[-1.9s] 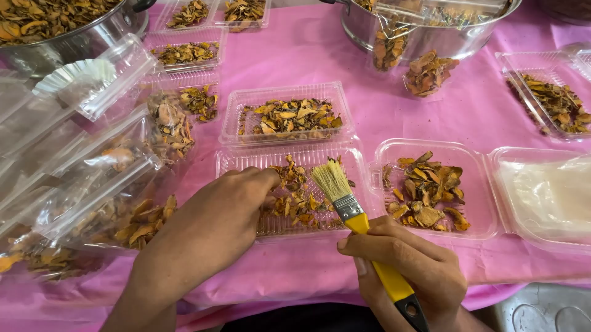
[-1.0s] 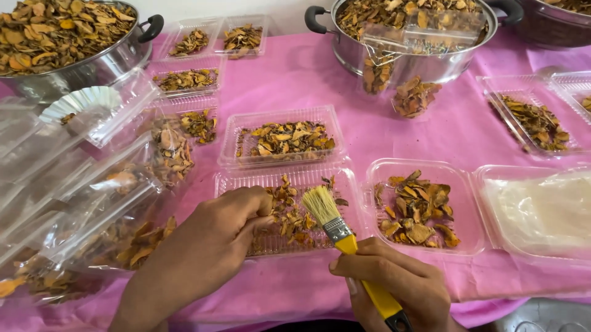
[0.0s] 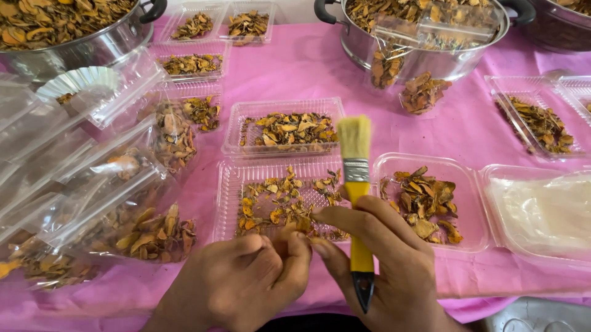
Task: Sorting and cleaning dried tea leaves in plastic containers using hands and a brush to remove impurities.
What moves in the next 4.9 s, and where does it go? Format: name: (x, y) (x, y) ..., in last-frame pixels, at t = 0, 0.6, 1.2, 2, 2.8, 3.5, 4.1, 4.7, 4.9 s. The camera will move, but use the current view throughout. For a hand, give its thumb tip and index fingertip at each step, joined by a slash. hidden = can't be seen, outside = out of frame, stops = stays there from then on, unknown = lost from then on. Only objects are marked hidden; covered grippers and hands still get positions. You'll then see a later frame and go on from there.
yellow-handled brush: (358, 207) (338, 211) (329, 211) hidden (337, 220) (401, 257) (387, 214) (469, 198) (452, 225)
small dried leaf piece: (303, 227) (300, 235) (290, 231) (283, 209) (303, 230) (301, 224) (305, 226) hidden hidden
left hand: (288, 235)/(296, 236) (294, 248)/(305, 237) (289, 242)/(298, 246) (280, 218)/(280, 234) (293, 242)/(299, 252) (301, 235)/(292, 246) (299, 243)/(298, 246) (276, 227)/(275, 212) (277, 226)/(274, 212)
right hand: (318, 242)/(321, 214) (303, 239)/(305, 231) (295, 233)/(297, 230) unknown

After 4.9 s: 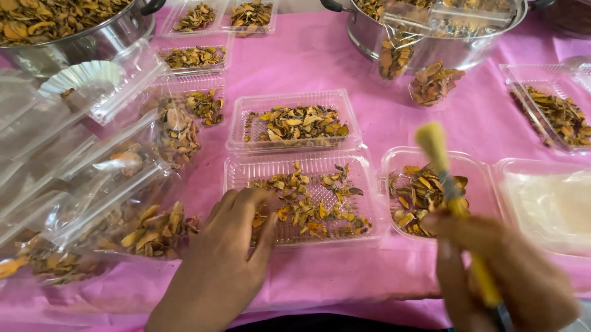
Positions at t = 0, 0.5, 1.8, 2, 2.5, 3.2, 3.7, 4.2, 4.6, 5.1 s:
yellow-handled brush: (462, 221) (405, 238) (398, 245) (408, 249) (384, 257) (345, 222) (406, 257) (383, 257) (389, 220) (467, 218)
small dried leaf piece: hidden hidden (296, 201) (290, 202) (292, 195) (306, 223) (297, 213) (283, 203) hidden hidden
left hand: (279, 221)/(276, 207) (278, 222)/(286, 225) (299, 210)/(291, 216) (286, 208)/(288, 218) (289, 206)/(290, 215) (300, 231)/(315, 239) (291, 219)/(291, 230) (274, 212)/(286, 214) (302, 239)/(314, 216) (263, 236)/(254, 244)
right hand: (433, 243)/(419, 229) (396, 251)/(379, 248) (392, 257)/(371, 253) (408, 259)/(396, 239) (389, 287)/(362, 258) (311, 233)/(317, 220) (397, 266)/(392, 215) (401, 262)/(375, 249) (360, 223)/(356, 216) (443, 216)/(428, 209)

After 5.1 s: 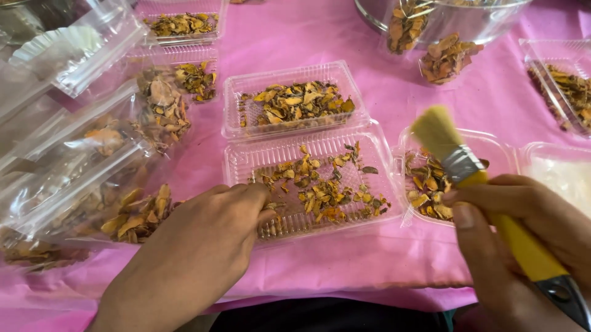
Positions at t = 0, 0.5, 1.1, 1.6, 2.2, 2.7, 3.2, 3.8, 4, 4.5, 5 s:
yellow-handled brush: (494, 207) (429, 225) (401, 194) (388, 231) (389, 236) (350, 236) (363, 226) (397, 201) (370, 205) (366, 204) (359, 199)
small dried leaf piece: hidden hidden hidden hidden hidden (299, 169) (303, 174) (332, 198) (314, 206) (308, 202) (306, 203)
left hand: (262, 221)/(253, 230) (308, 243)/(311, 242) (267, 214)/(274, 184) (279, 216)/(283, 217) (292, 197)/(283, 206) (297, 179)/(313, 180) (293, 186)/(307, 188) (301, 204)/(317, 202) (306, 209)/(324, 209) (302, 209)/(314, 216) (303, 209)/(308, 218)
right hand: (465, 204)/(448, 196) (388, 235)/(382, 216) (361, 195)/(363, 188) (373, 232)/(359, 226) (379, 245)/(362, 242) (404, 250)/(386, 231) unknown

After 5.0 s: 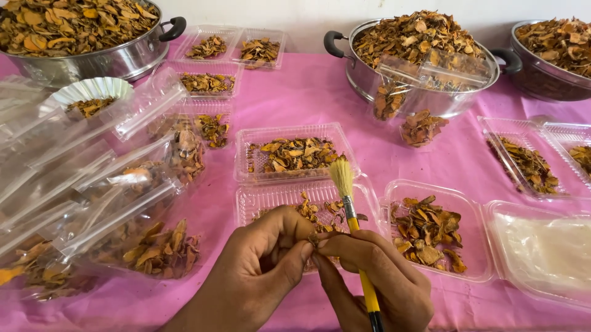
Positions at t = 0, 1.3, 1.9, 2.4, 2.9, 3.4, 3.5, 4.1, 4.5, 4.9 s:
yellow-handled brush: (357, 240) hidden (344, 254) (407, 246) (458, 251) (399, 272) (400, 272) (360, 281) (372, 233) (353, 238)
small dried leaf piece: (314, 242) (303, 236) (317, 245) hidden hidden hidden hidden hidden hidden hidden
small dried leaf piece: hidden hidden hidden hidden hidden hidden hidden (307, 227) (314, 236) (315, 246)
left hand: (311, 247)/(314, 256) (301, 249)/(297, 248) (308, 248)/(320, 250) (290, 245)/(297, 242) (263, 249)/(292, 246) (275, 245)/(302, 251) (296, 239)/(302, 250) (305, 234)/(302, 247) (307, 242)/(303, 254) (312, 256)/(308, 268)

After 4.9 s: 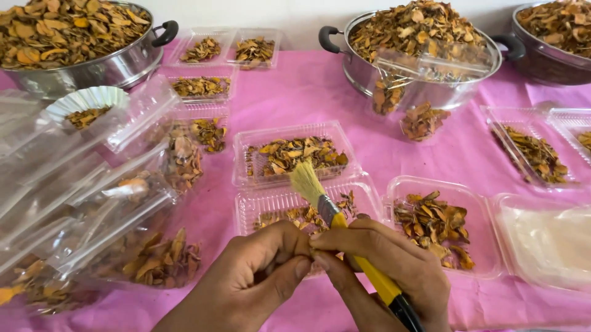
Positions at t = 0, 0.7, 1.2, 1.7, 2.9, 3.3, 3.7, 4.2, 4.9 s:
yellow-handled brush: (351, 242) (396, 294) (353, 244) (345, 255) (373, 292) (372, 251) (430, 245) (469, 244) (436, 254)
small dried leaf piece: (312, 251) (300, 233) (311, 256) (311, 263) (293, 239) hidden hidden hidden hidden
left hand: (309, 261)/(306, 273) (298, 247)/(289, 257) (307, 274)/(298, 279) (302, 266)/(308, 274) (292, 246)/(286, 255) (313, 267)/(311, 278) (307, 250)/(309, 228) (250, 247)/(284, 230) (242, 248)/(277, 239)
right hand: (313, 249)/(316, 244) (422, 326)/(397, 317) (327, 270)/(324, 247) (318, 269)/(321, 268) (395, 325)/(392, 317) (351, 274)/(347, 257) (404, 251)/(395, 244) (451, 247)/(438, 237) (419, 257)/(409, 248)

